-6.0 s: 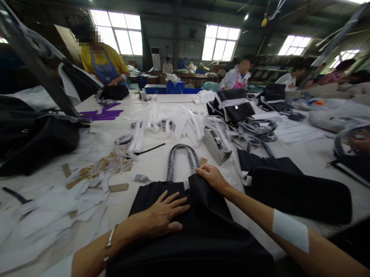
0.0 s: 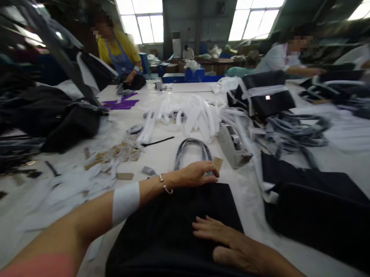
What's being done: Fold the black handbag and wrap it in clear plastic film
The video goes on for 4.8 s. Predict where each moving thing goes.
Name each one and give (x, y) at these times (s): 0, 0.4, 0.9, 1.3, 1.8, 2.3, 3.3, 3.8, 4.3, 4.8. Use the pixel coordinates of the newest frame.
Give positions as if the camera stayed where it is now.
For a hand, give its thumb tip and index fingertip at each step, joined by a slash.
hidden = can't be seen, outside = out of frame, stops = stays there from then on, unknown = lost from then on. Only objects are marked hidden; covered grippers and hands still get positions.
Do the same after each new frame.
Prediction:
black handbag: (179, 227) (179, 227) (179, 230) (180, 231) (182, 229) (183, 229) (180, 232) (182, 228) (180, 225) (180, 235)
left hand: (216, 181)/(217, 180) (141, 202)/(132, 212) (164, 190)/(153, 193) (169, 187)/(167, 187) (150, 204)/(147, 203) (141, 201)/(138, 207) (152, 218)/(158, 212) (168, 202)/(171, 196) (163, 216)/(165, 217) (139, 238)/(140, 249)
right hand: (212, 261)/(193, 234) (207, 255)/(193, 234) (210, 250)/(196, 230) (214, 242)/(199, 225) (216, 236)/(201, 224) (192, 208)/(185, 199) (158, 193)/(155, 200) (154, 198)/(155, 196) (168, 205)/(162, 201) (173, 209)/(163, 194)

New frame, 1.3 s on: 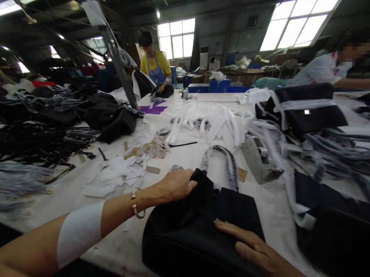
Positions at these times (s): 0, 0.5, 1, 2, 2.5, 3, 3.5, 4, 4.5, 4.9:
left hand: (195, 183)/(192, 183) (178, 193)/(175, 193) (169, 191)/(165, 196) (176, 208)/(181, 205) (190, 199)/(193, 194) (186, 209)/(188, 211) (171, 216)/(169, 226) (189, 200)/(185, 210) (183, 188)/(176, 194) (174, 202)/(167, 205)
right hand: (236, 245)/(220, 226) (238, 240)/(222, 226) (215, 206)/(209, 198) (185, 187)/(182, 192) (181, 189)/(181, 189) (193, 198)/(187, 194) (196, 205)/(187, 190) (194, 212)/(186, 193) (195, 241)/(181, 225) (194, 236)/(182, 219)

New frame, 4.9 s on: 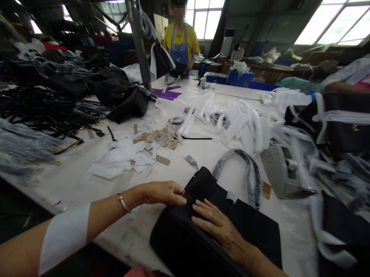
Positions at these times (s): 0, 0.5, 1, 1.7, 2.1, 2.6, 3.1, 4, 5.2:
black handbag: (215, 227) (215, 228) (215, 227) (213, 224) (215, 227) (221, 227) (225, 237) (209, 248) (209, 231)
left hand: (189, 204)/(179, 203) (185, 206)/(185, 204) (178, 199)/(178, 192) (171, 217)/(164, 221) (161, 219)/(185, 208) (160, 255)/(187, 225) (187, 228)/(185, 227) (173, 203)/(170, 198) (195, 241)/(206, 221)
right hand: (204, 241)/(193, 220) (205, 249)/(192, 224) (207, 239)/(194, 219) (192, 185)/(191, 186) (188, 191)/(186, 191) (192, 203)/(189, 193) (210, 199)/(200, 187) (262, 245)/(259, 249) (205, 261)/(211, 224)

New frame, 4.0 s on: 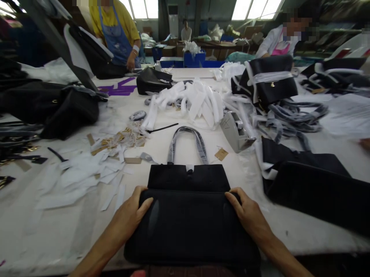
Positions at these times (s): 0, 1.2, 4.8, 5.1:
black handbag: (191, 215) (188, 202) hidden (182, 184)
white foam roll with clear plastic film: (149, 117) (149, 117) (139, 105) (179, 109)
left hand: (151, 196)/(148, 193) (180, 216)/(183, 196) (138, 116)/(137, 116) (146, 132)/(149, 126)
right hand: (227, 192)/(228, 196) (191, 226)/(188, 197) unknown

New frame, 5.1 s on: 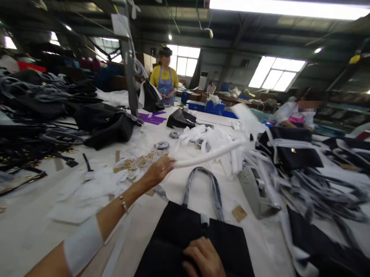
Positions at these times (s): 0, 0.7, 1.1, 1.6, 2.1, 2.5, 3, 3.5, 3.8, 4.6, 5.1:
black handbag: (194, 242) outside (196, 276) outside (191, 268) (196, 274) outside outside outside outside outside
white foam roll with clear plastic film: (208, 156) (206, 240) (201, 238) (182, 232) (191, 240) (198, 256) (165, 262) hidden hidden hidden hidden
left hand: (173, 167)/(176, 162) (167, 227)/(177, 220) (152, 221)/(158, 219) (125, 213)/(134, 217) (140, 226)/(146, 224) (152, 242)/(159, 244) (140, 261)/(149, 263) (149, 262)/(146, 267) (148, 253)/(146, 261) outside/(158, 267) (135, 271)/(159, 254)
right hand: (185, 262)/(184, 258) (199, 245)/(193, 232) (198, 246)/(193, 232) (196, 244)/(195, 231) (200, 249)/(199, 233) (242, 270)/(240, 262) outside outside outside outside outside

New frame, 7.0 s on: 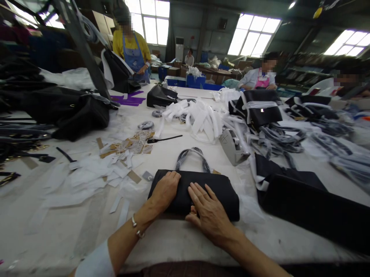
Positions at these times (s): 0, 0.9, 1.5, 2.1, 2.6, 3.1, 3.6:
black handbag: (194, 194) (189, 192) stops
white foam roll with clear plastic film: (250, 209) (248, 210) (284, 212) (209, 195) (209, 200) (248, 208) (247, 199)
left hand: (176, 180)/(181, 180) (200, 199)/(202, 188) (200, 198)/(203, 188) (190, 195)/(202, 184) (189, 195)/(202, 184) (198, 202)/(202, 188) (198, 202)/(202, 188)
right hand: (188, 215)/(187, 190) (246, 207)/(249, 196) (296, 191)/(294, 187) (200, 198)/(201, 194) (187, 218)/(184, 209) (255, 215)/(265, 201) (242, 200)/(238, 198)

